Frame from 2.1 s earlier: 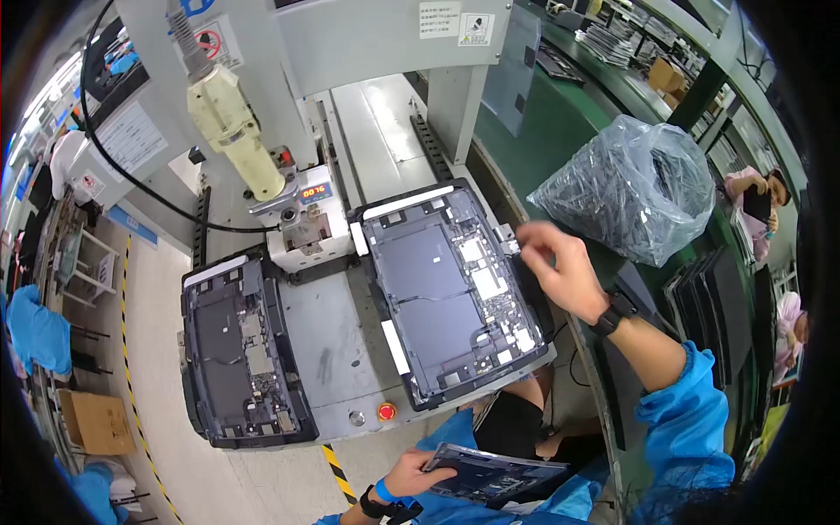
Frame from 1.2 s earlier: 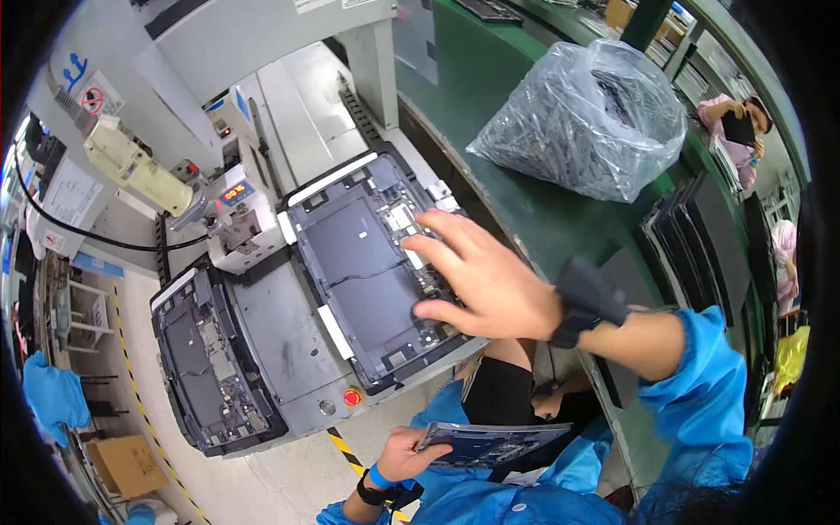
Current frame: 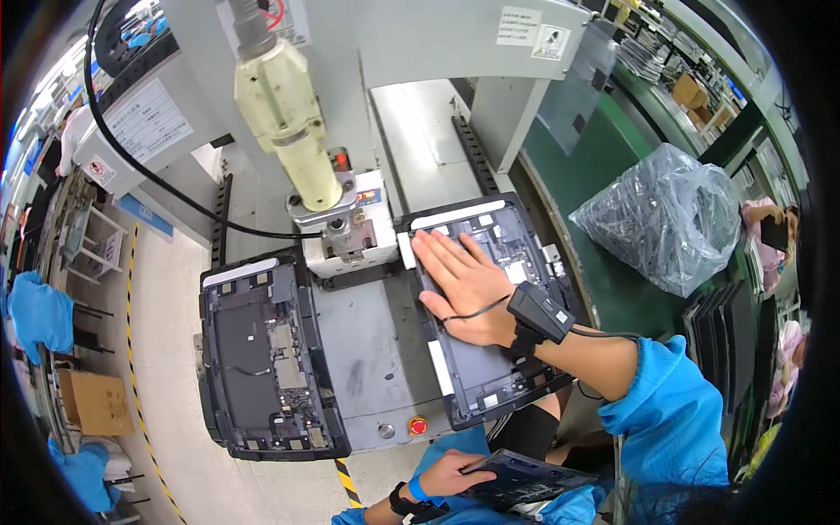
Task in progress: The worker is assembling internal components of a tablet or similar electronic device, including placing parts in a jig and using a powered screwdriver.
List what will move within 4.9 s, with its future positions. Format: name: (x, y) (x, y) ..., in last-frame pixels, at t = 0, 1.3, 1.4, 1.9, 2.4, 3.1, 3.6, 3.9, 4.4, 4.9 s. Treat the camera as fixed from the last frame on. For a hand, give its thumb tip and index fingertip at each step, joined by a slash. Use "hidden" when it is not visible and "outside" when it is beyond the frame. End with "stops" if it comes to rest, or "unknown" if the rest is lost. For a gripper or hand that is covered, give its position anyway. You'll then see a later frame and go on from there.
open tablet chassis: (528, 480) (483, 469) (510, 484) (621, 491) (647, 510) (642, 511) (646, 451) (644, 405) (643, 469) (665, 479)
black foam sheet: (648, 387) (648, 387) (648, 387) (648, 387) (648, 387) (648, 387) (648, 387) (648, 350) hidden hidden
left hand: (494, 477)/(491, 468) (445, 483)/(447, 464) (479, 500)/(482, 478) (610, 494)/(614, 474) (633, 487)/(625, 463) (614, 494)/(612, 457) (640, 406)/(639, 384) (625, 334)/(634, 317) (630, 438)/(635, 420) (716, 362)/(714, 346)
right hand: (430, 294)/(421, 241) (533, 402)/(557, 365) (541, 398)/(556, 367) outside/(641, 504) (673, 509)/(682, 498) (683, 511)/(684, 496) (650, 493)/(656, 472) (648, 450)/(661, 432) (635, 507)/(654, 491) (728, 408)/(735, 391)

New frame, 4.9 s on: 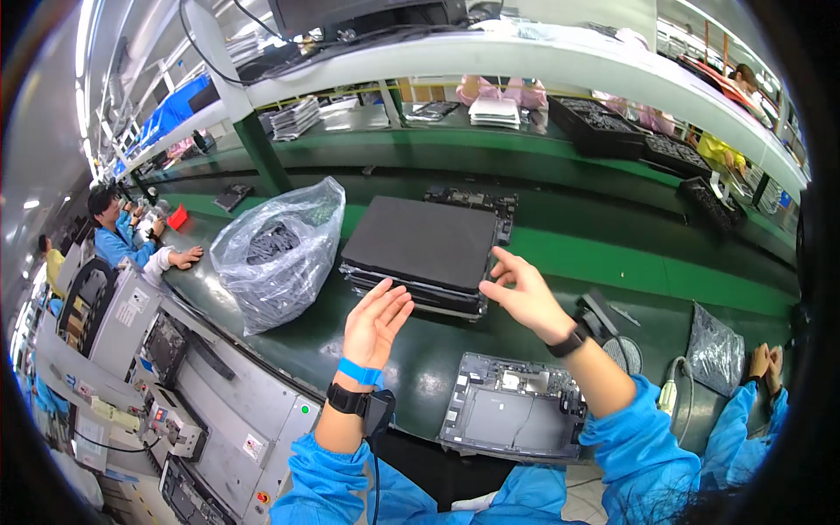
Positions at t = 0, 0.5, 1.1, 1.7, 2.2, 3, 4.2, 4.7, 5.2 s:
open tablet chassis: (197, 496) (197, 496) (197, 496) (197, 496) (197, 496) (200, 506) hidden outside outside
open tablet chassis: hidden hidden (413, 250) (397, 269) (292, 438) (249, 471) (230, 486) (202, 509) (202, 507)
black foam sheet: (423, 240) (416, 235) (347, 366) (355, 359) stops
left hand: (387, 296)/(391, 281) (376, 266)/(390, 266) (350, 399)/(327, 376) (388, 381)/(384, 353) (292, 464)/(283, 443) (212, 490)/(177, 463) unknown
right hand: (484, 284)/(492, 254) (485, 247)/(485, 238) (467, 292)/(467, 275) (415, 316)/(410, 307) (343, 420)/(340, 391) (266, 463)/(256, 435) (255, 483)/(236, 451) (218, 508)/(202, 477) (208, 504)/(192, 471)

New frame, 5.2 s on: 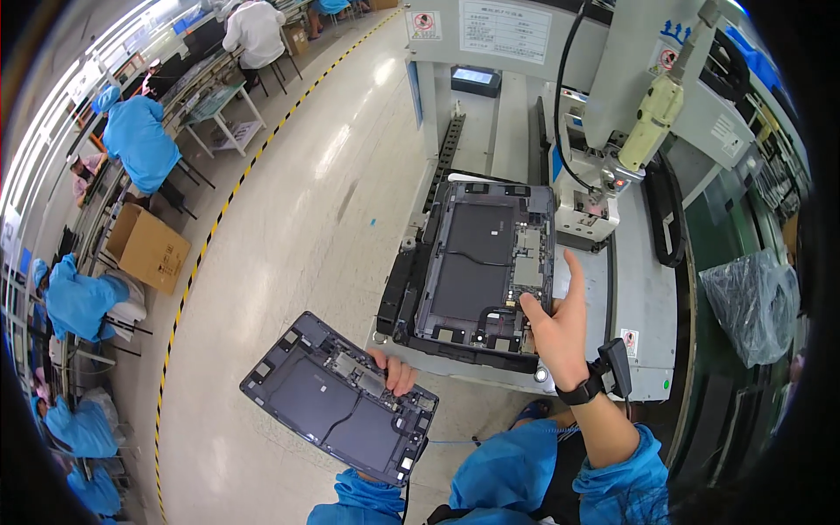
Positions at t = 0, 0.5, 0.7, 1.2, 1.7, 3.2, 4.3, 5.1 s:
open tablet chassis: (339, 398) (340, 394) (338, 395) (342, 395) (346, 394) (347, 398) (471, 455) (683, 509)
left hand: (351, 362)/(375, 357) (364, 368)/(390, 370) (362, 368)/(386, 372) (361, 367)/(385, 372) (364, 367)/(384, 373) (370, 376)/(382, 372) (407, 425)/(437, 420) (348, 286)/(350, 273)
right hand: (529, 301)/(563, 255) (512, 343)/(510, 296) (519, 366)/(490, 333) (528, 367)/(554, 326) (517, 362)/(534, 323) (506, 253)/(527, 205) (506, 511)/(514, 481) outside

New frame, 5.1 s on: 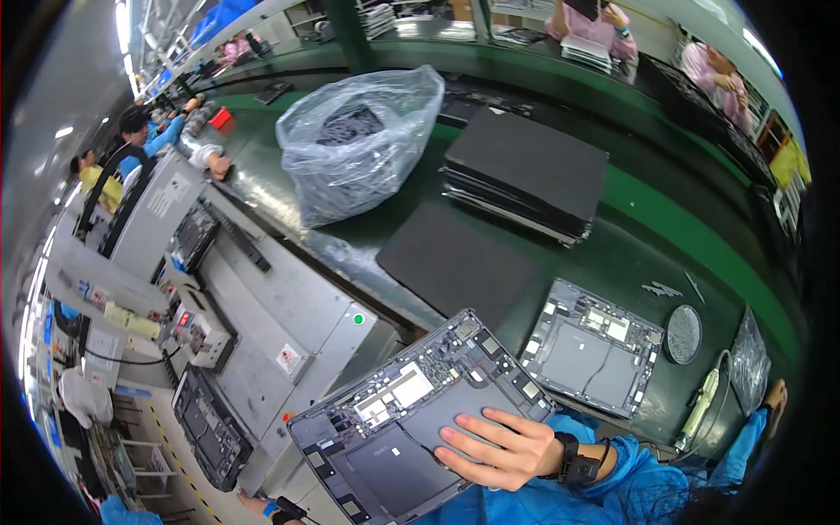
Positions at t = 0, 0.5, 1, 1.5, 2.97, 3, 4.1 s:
open tablet chassis: (417, 423) (446, 408) (462, 413) (449, 420) (517, 422) (515, 420) (468, 287)
left hand: (239, 482)/(237, 475) (246, 446)/(246, 440) (234, 486)/(232, 481) (243, 494)/(244, 487) (408, 411)/(421, 377) (407, 410)/(420, 376) (386, 257)/(379, 239)
right hand: (461, 455)/(446, 449) (511, 441)/(491, 433) (513, 454)/(498, 446) (503, 460)/(481, 456) (653, 425)/(620, 349) (651, 424)/(618, 348) (529, 317)/(529, 294)

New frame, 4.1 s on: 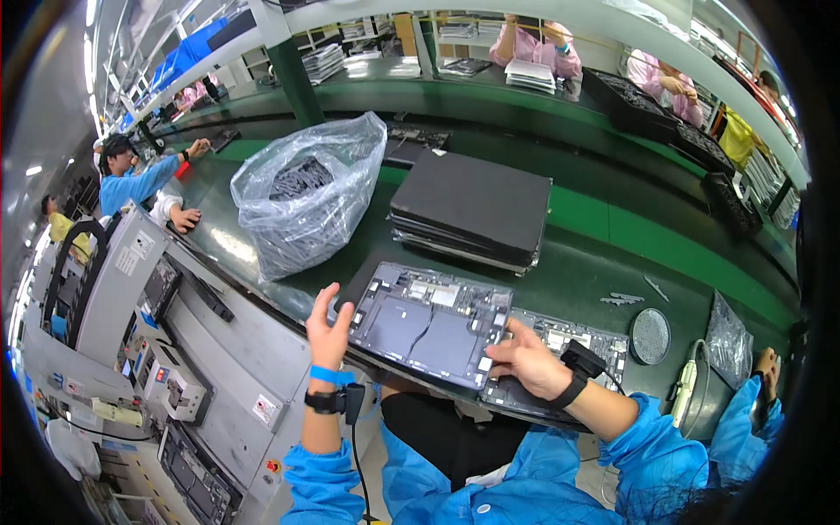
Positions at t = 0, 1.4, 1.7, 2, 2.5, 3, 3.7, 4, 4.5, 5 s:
open tablet chassis: (428, 324) (608, 185) hidden hidden hidden hidden (576, 197) stops
black foam sheet: (361, 286) (610, 195) hidden hidden hidden hidden hidden hidden hidden hidden
left hand: (346, 305)/(337, 287) (232, 507)/(228, 501) outside outside outside (286, 492)/(280, 488) (486, 368)/(494, 333) (495, 376)/(510, 342) (503, 377)/(515, 340) (515, 371)/(526, 333)
right hand: (489, 347)/(486, 324) (642, 199)/(636, 196) unknown

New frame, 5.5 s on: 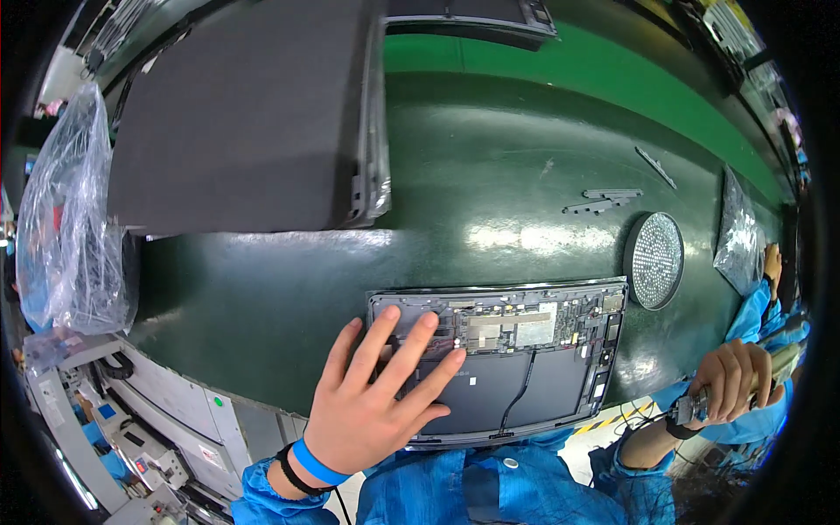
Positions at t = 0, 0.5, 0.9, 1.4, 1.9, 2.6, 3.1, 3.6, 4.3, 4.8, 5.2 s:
cream electric screwdriver: (748, 381) (651, 382) (240, 400) (238, 378) (256, 401) (380, 414) (316, 377) (318, 372) (394, 366) (632, 336) (667, 345)
left hand: (440, 412)/(455, 362) (451, 402)/(459, 365) (449, 398)/(464, 373) (453, 403)/(469, 374) (453, 402)/(465, 374) (455, 398)/(466, 368) (454, 398)/(467, 368) (453, 398)/(467, 368) (457, 401)/(467, 366) (461, 411)/(482, 366) (463, 420)/(487, 374)
right hand: (774, 392)/(753, 404) (757, 400)/(724, 160) (525, 496)/(499, 460) (509, 497)/(501, 447) (612, 516)/(471, 449) (622, 478)/(571, 339) (590, 492)/(526, 376) (565, 482)/(520, 363) (644, 469)/(531, 327) unknown

